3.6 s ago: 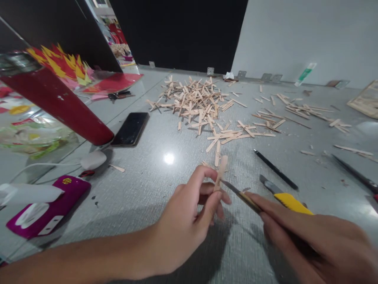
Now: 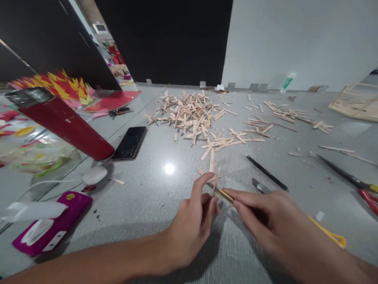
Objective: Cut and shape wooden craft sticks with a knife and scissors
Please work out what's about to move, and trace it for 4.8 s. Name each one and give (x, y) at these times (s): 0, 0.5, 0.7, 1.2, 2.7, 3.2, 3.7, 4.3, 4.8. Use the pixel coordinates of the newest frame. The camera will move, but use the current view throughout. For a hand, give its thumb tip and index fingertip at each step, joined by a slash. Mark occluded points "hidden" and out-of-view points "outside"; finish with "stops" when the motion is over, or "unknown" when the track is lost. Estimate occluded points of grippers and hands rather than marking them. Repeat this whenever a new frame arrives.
wooden craft stick: (216, 182) (216, 186) (215, 181) (218, 184) (222, 186) (225, 188) (225, 195) (221, 196) (221, 195)
slim gold-handled craft knife: (228, 197) (230, 193) (220, 188) (221, 189) hidden hidden (264, 199) (232, 200) (231, 201)
left hand: (213, 199)/(214, 178) (210, 196)/(211, 179) (207, 191)/(209, 187) (208, 189)/(211, 199) (209, 186)/(210, 205) (209, 190)/(212, 207) (211, 194)/(210, 216) (208, 196)/(200, 212) (208, 195)/(205, 209)
right hand: (231, 204)/(219, 211) (232, 194)/(219, 205) (241, 204)/(214, 189) (263, 211)/(221, 185) unknown

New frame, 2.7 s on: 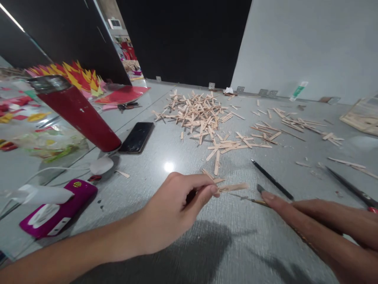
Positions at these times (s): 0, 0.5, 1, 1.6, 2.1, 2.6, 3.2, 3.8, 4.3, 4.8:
wooden craft stick: (229, 189) (232, 190) (230, 198) (225, 199) (224, 197) (224, 197) (225, 196) (226, 201) (228, 204) (220, 186)
slim gold-handled craft knife: hidden hidden (270, 206) (236, 204) (235, 205) (233, 207) (232, 203) (231, 212) (230, 212) (241, 225)
left hand: (216, 187)/(215, 207) (216, 191)/(217, 209) (216, 195)/(214, 218) (211, 197)/(203, 212) (211, 196)/(207, 210) (211, 195)/(209, 209) (211, 196)/(209, 209) (212, 199)/(211, 212) (215, 203)/(212, 217) (210, 190)/(208, 206)

